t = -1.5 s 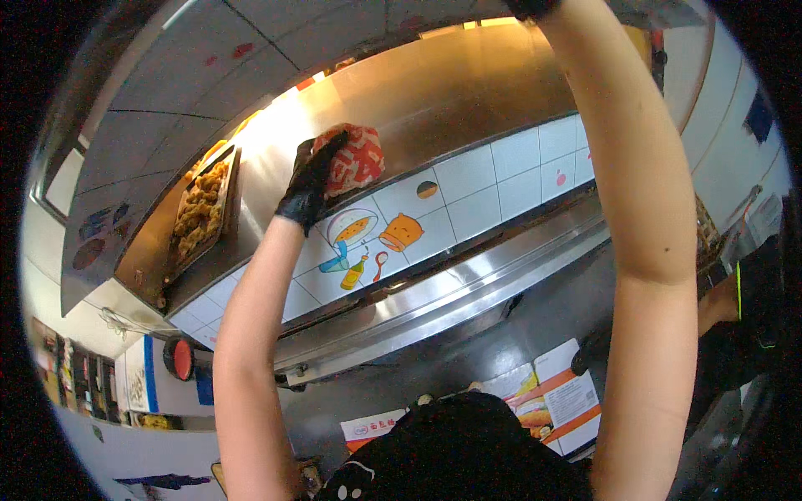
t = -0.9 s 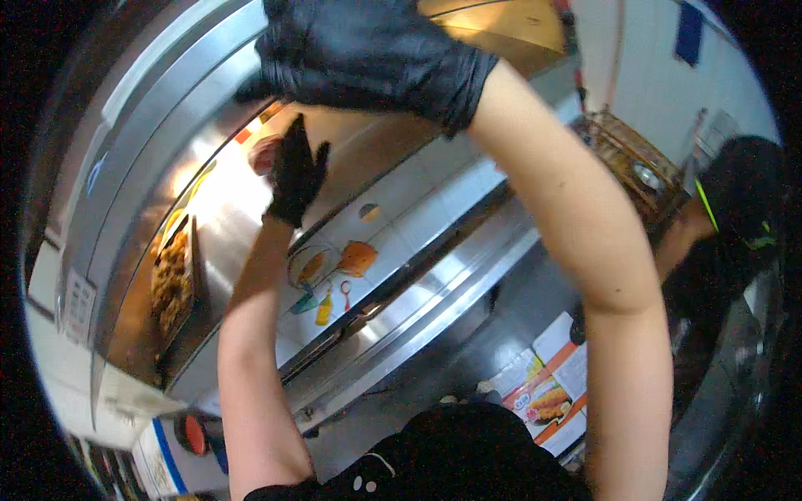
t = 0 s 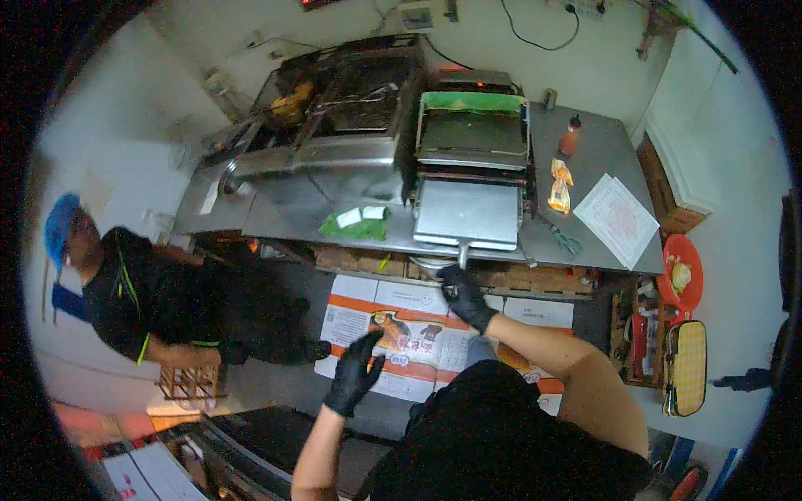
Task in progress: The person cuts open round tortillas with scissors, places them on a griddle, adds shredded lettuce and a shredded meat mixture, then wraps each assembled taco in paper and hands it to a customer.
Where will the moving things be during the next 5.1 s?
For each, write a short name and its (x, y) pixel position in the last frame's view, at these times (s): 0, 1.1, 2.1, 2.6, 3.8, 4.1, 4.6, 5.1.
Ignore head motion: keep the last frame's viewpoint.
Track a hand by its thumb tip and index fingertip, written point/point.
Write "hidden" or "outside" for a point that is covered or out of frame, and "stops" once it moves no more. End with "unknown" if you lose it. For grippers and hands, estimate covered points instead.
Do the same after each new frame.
grill press lid with wire handle: (472, 132) (495, 107) hidden hidden hidden hidden hidden hidden
left hand: (383, 357)/(381, 334) (465, 116)/(464, 114) (469, 90)/(467, 88) (470, 91)/(468, 89) (473, 89)/(472, 86) (473, 88)/(471, 85) (471, 89)/(469, 86) (467, 100)/(460, 97)
right hand: (439, 295)/(433, 284) (495, 177)/(495, 163) (490, 131)/(489, 120) (485, 130)/(484, 119) (438, 121)/(439, 114) (435, 126)/(437, 119) (433, 126)/(435, 118) (484, 143)/(488, 129)

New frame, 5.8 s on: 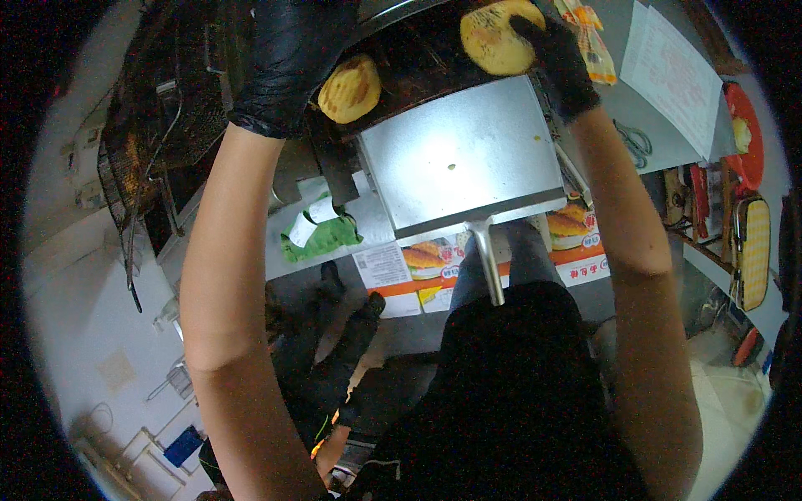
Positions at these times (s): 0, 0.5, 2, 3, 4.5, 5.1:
round golden flatbread bun: (501, 36) (484, 100) (497, 161) (497, 161) (545, 209) (522, 222)
green-handled scissors: (629, 142) (629, 142) (629, 142) (629, 142) (659, 210) (638, 227)
left hand: outside outside (383, 34)/(380, 27) (409, 81)/(407, 73) (489, 209)/(502, 173) (490, 226)/(469, 203)
right hand: (512, 33)/(499, 13) (496, 81)/(495, 57) (439, 211)/(458, 171) (671, 209)/(669, 176) (699, 241)/(664, 216) (658, 269)/(630, 244)

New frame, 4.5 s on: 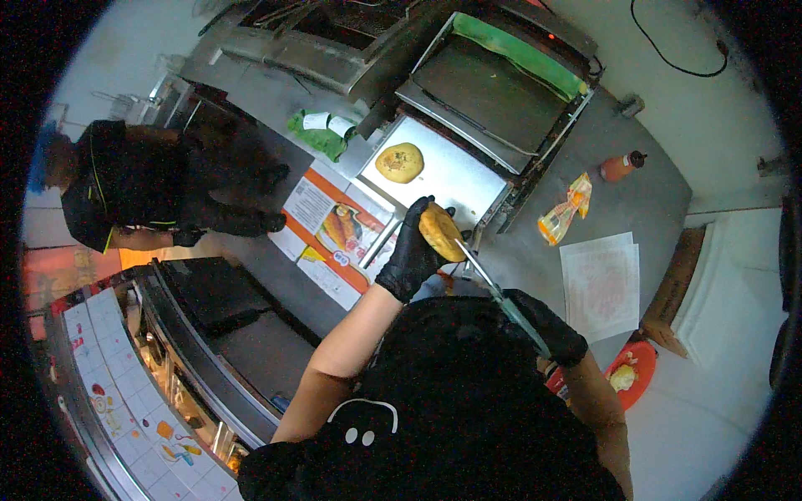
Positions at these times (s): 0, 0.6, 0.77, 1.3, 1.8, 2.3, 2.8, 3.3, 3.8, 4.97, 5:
round golden flatbread bun: (441, 233) (425, 220) (433, 230) (437, 225) (434, 226) (442, 225) (443, 222) (445, 218) (439, 216) (440, 210) (441, 210)
green-handled scissors: (499, 296) (473, 290) (466, 284) (464, 282) (473, 289) (473, 279) (481, 279) (477, 267) (477, 263) (467, 260) (466, 259)
left hand: (418, 200)/(441, 199) (411, 203)/(414, 188) (418, 204)/(430, 195) (409, 202)/(439, 205) (407, 192)/(423, 184) (412, 188)/(449, 197) (425, 200)/(433, 188) (416, 185)/(447, 192) (436, 208)/(433, 175) (449, 206)/(437, 203) (449, 207)/(436, 203)
right hand: (508, 325)/(498, 299) (469, 313)/(465, 292) (465, 303)/(458, 284) (462, 306)/(463, 285) (476, 305)/(470, 279) (481, 295)/(475, 280) (485, 299)/(479, 273) (481, 291)/(476, 270) (482, 298)/(474, 264) (491, 247)/(452, 256) (489, 247)/(450, 256)

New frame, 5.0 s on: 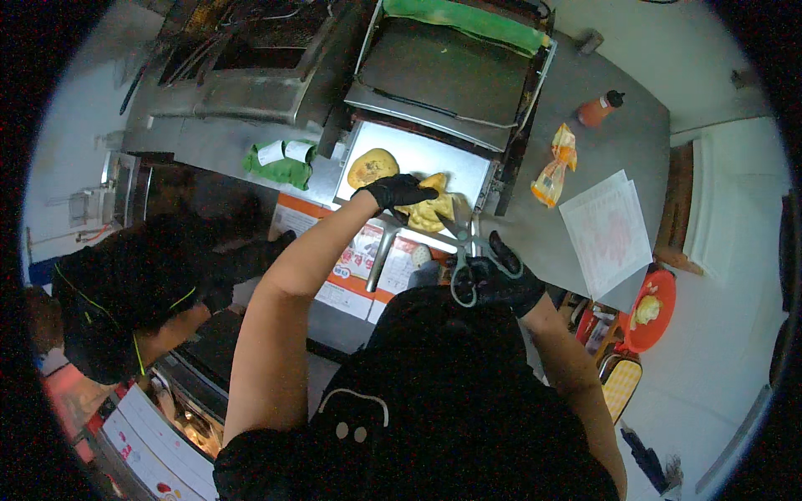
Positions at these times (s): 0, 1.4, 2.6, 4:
round golden flatbread bun: (373, 168) (373, 168) (379, 170) (371, 201)
green-handled scissors: (474, 254) (465, 249) (485, 266) (438, 276)
left hand: (438, 200)/(422, 196) (431, 194)/(417, 192) (399, 185)/(388, 150) (357, 188)/(356, 167)
right hand: (493, 234)/(456, 254) (478, 236)/(449, 253) (490, 255)/(468, 259) (442, 306)/(430, 278)

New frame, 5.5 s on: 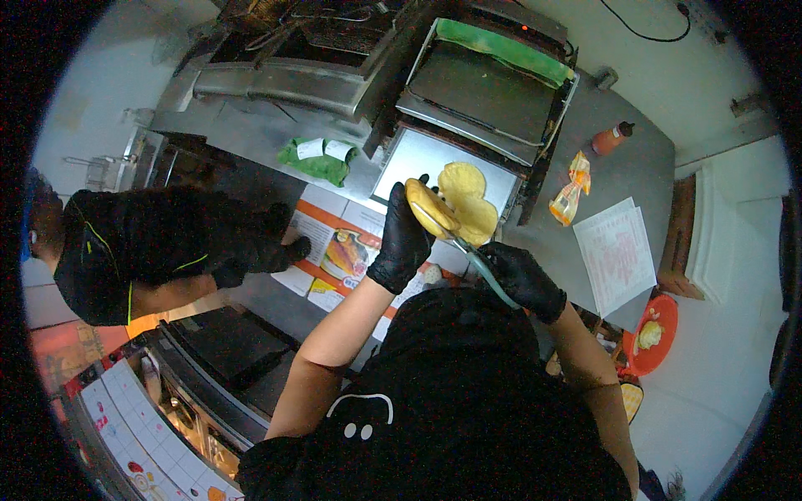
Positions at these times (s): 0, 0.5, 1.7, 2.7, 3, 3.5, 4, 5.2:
round golden flatbread bun: (431, 209) (427, 210) (421, 207) (418, 205) (417, 204) (416, 192) (415, 185) (576, 236)
green-handled scissors: (476, 261) (482, 263) (473, 252) (453, 238) (445, 239) (438, 236) (549, 288) hidden
left hand: (399, 186)/(424, 177) (395, 182)/(411, 176) (394, 187)/(409, 175) (411, 200)/(414, 192) (410, 196)/(414, 188) (410, 182)/(410, 168) (410, 199)/(412, 173) (650, 338)/(660, 335)
right hand: (480, 281)/(473, 255) (490, 288)/(481, 253) (481, 281)/(463, 248) (453, 243)/(446, 255) (449, 238)/(434, 253) (442, 254)/(431, 255) (538, 302)/(545, 301) (625, 335)/(625, 334)

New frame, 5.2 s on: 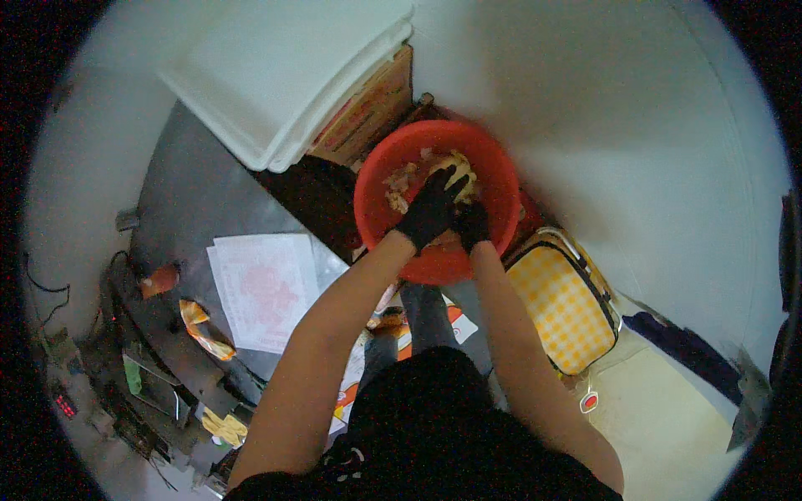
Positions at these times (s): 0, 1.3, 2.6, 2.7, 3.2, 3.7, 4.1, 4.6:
pale green lettuce leaf: hidden (457, 225) (455, 228) (461, 227) (461, 229) (456, 227) (432, 234) (417, 235)
left hand: (451, 208)/(461, 181) (432, 221)/(423, 200) (430, 233)/(427, 218) (421, 226)/(429, 220) (445, 245)/(450, 238) (449, 237)/(445, 226) (436, 230)/(428, 217) (420, 232)/(400, 215)
right hand: (453, 212)/(457, 203) (460, 254)/(461, 240) (465, 233)/(459, 223) (466, 232)/(460, 220) (466, 238)/(461, 215) (453, 231)/(450, 216) (459, 214)/(457, 208) (487, 210)/(482, 203)

